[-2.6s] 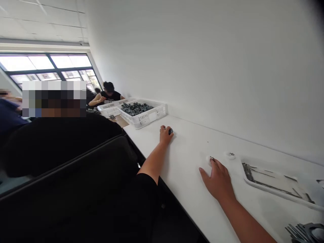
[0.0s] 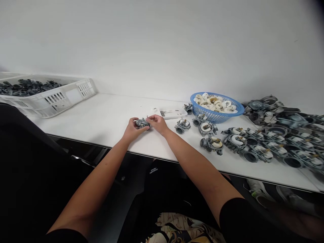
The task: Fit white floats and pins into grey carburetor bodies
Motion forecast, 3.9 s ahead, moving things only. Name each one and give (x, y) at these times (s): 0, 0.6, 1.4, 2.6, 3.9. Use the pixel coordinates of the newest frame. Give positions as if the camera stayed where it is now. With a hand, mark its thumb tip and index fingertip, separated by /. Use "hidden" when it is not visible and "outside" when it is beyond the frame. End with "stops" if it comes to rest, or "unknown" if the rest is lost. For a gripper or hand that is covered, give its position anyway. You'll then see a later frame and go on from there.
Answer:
grey carburetor body: (141, 124) (139, 124) (141, 124) (141, 121) (148, 119)
left hand: (148, 128)/(138, 120) (146, 128)/(136, 122) (146, 126)/(136, 123) (145, 123)/(136, 116) (148, 119)/(147, 115)

